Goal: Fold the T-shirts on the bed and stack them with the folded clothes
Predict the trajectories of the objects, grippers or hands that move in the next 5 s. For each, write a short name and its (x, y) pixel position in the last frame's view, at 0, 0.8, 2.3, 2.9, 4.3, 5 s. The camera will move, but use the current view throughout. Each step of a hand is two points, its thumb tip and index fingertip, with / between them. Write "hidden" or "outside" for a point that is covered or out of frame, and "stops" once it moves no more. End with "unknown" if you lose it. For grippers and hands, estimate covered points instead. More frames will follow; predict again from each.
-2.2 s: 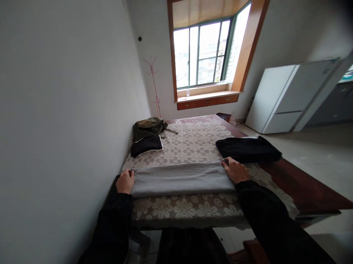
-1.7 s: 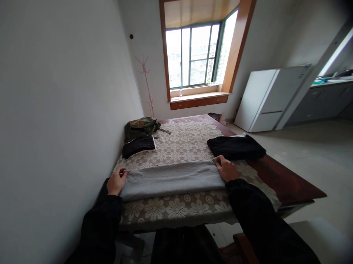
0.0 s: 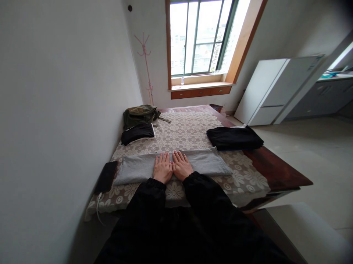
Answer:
right hand: (173, 164)/(172, 154) (173, 163)/(172, 155) (175, 163)/(176, 153) (185, 160)/(186, 151) (202, 158)/(203, 149) (201, 159)/(200, 150)

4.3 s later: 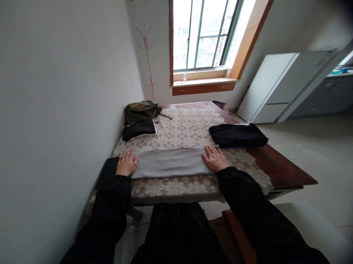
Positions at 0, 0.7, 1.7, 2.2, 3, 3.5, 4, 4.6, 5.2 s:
left hand: (136, 156)/(133, 151) (138, 159)/(134, 152) (142, 162)/(140, 153) (145, 167)/(143, 158) (169, 164)/(166, 154) (153, 174)/(150, 164) (129, 188)/(122, 178) (127, 172)/(130, 168) (118, 169)/(122, 164)
right hand: (203, 155)/(205, 146) (203, 156)/(202, 147) (203, 156)/(202, 147) (203, 156)/(202, 147) (204, 156)/(202, 148) (203, 156)/(202, 148) (204, 157)/(202, 148) (205, 156)/(203, 148) (219, 156)/(215, 153)

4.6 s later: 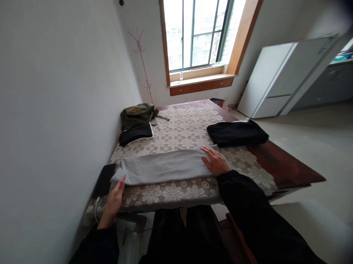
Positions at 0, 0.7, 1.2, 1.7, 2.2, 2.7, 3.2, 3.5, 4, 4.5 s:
gray T-shirt: (170, 166) (167, 166) (174, 166) (180, 166) (184, 165) (185, 166) stops
left hand: (122, 180)/(126, 175) (112, 177)/(116, 173) unknown
right hand: (203, 158)/(200, 149) (216, 158)/(212, 155) (222, 154)/(217, 152) (216, 155)/(206, 151) (213, 157)/(205, 150) (208, 166)/(203, 156) (209, 165)/(205, 154) stops

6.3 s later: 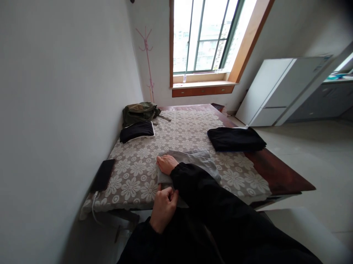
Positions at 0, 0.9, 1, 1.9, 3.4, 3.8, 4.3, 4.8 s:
left hand: (177, 190)/(171, 203) (169, 173)/(161, 186) (170, 174)/(162, 187) (161, 174)/(157, 187) (168, 165)/(159, 173) (168, 165)/(160, 172) (170, 164)/(162, 172) (177, 158)/(170, 165)
right hand: (157, 164)/(158, 163) (156, 165)/(158, 164) (156, 166)/(156, 161) (155, 166)/(156, 154) (157, 163)/(155, 155) (161, 165)/(162, 153) (167, 167)/(172, 154) (170, 166)/(174, 154)

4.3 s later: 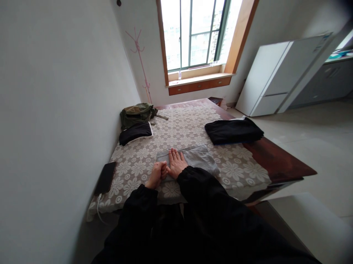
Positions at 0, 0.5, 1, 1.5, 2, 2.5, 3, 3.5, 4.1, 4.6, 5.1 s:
left hand: (167, 162)/(160, 170) (174, 155)/(168, 163) (177, 159)/(179, 154) (179, 160)/(176, 149) (177, 158)/(175, 149) (176, 159)/(175, 149) (177, 166)/(177, 155) (176, 183)/(180, 174) (173, 180)/(175, 182) (169, 180)/(170, 183) (162, 181)/(163, 185)
right hand: (166, 165)/(170, 152) (169, 164)/(172, 152) (183, 164)/(181, 154) (198, 165)/(198, 154) (195, 172)/(193, 156) (194, 171)/(193, 160) (179, 178)/(176, 165) (183, 179)/(177, 167) (181, 180)/(175, 176) (178, 179)/(176, 181) (194, 176)/(191, 176)

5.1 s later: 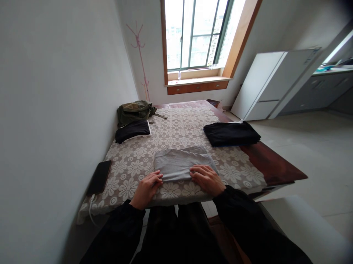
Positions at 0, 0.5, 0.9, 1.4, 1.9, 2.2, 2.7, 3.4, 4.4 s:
left hand: (161, 182)/(161, 186) (158, 182)/(159, 187) (157, 183)/(158, 186) (156, 182)/(158, 184) (169, 180)/(170, 184) (170, 180)/(170, 183) (169, 180)/(171, 183) (162, 181)/(164, 184) (158, 182)/(159, 184)
right hand: (193, 177)/(189, 177) (206, 176)/(203, 176) (213, 173)/(206, 172) (214, 171)/(208, 172) (174, 180)/(175, 181) (173, 180)/(174, 182) (174, 180)/(174, 183) stops

